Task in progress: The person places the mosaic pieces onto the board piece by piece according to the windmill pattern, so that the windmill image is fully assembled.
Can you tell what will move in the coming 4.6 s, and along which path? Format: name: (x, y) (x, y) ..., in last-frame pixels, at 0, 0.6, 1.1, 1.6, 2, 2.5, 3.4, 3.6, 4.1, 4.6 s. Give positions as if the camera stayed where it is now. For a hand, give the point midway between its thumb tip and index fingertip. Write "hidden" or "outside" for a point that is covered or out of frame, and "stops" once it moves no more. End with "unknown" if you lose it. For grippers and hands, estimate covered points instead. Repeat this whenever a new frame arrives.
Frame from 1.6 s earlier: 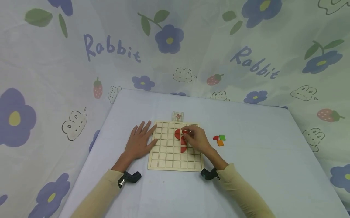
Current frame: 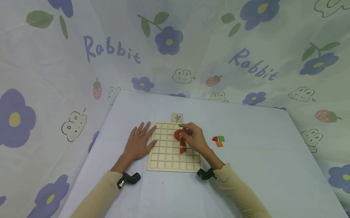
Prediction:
red quarter-circle tile: (182, 131) (182, 133) (180, 133) (178, 134) (176, 138) (176, 143) stops
right hand: (177, 130) (178, 132) (176, 134) (176, 136) (173, 138) (170, 144) (181, 143) (181, 146) stops

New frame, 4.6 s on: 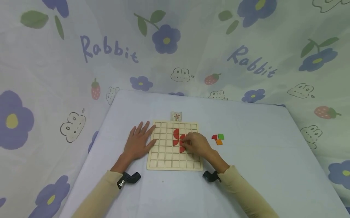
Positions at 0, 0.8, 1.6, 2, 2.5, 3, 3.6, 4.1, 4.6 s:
red quarter-circle tile: (214, 137) (214, 137) (214, 136) (210, 135) (196, 129) (171, 137) (168, 142) stops
right hand: (179, 145) (202, 150) (214, 138) (209, 138) (191, 131) (168, 137) (163, 144) (164, 144) (179, 139)

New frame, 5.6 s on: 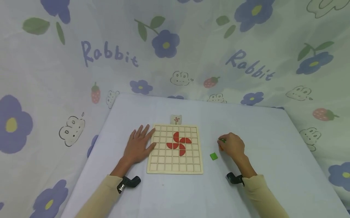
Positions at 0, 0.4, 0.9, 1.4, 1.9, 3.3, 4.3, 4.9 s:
green square tile: (223, 140) (216, 146) (205, 154) (205, 151) (180, 154) (175, 152) stops
orange square tile: (222, 148) (222, 148) (222, 148) (222, 148) (222, 148) (222, 148) (224, 156) (218, 152)
right hand: (217, 141) (219, 139) (206, 158) (204, 156) (178, 157) (174, 158) (220, 159) (214, 154)

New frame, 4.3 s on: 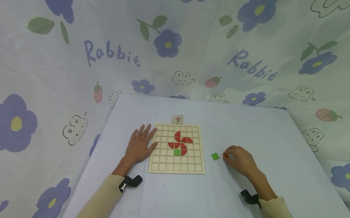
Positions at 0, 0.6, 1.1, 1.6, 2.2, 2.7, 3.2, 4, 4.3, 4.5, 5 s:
orange square tile: (226, 156) (220, 152) (190, 152) (177, 160) stops
green square tile: (215, 156) (215, 156) (215, 156) (215, 156) (215, 156) (215, 156) (215, 156) (216, 155) (217, 156) (217, 156) (187, 162)
right hand: (222, 159) (215, 154) (185, 155) (172, 166) (175, 167) (179, 171) (190, 165) (210, 157) (214, 160) (214, 160) (186, 166)

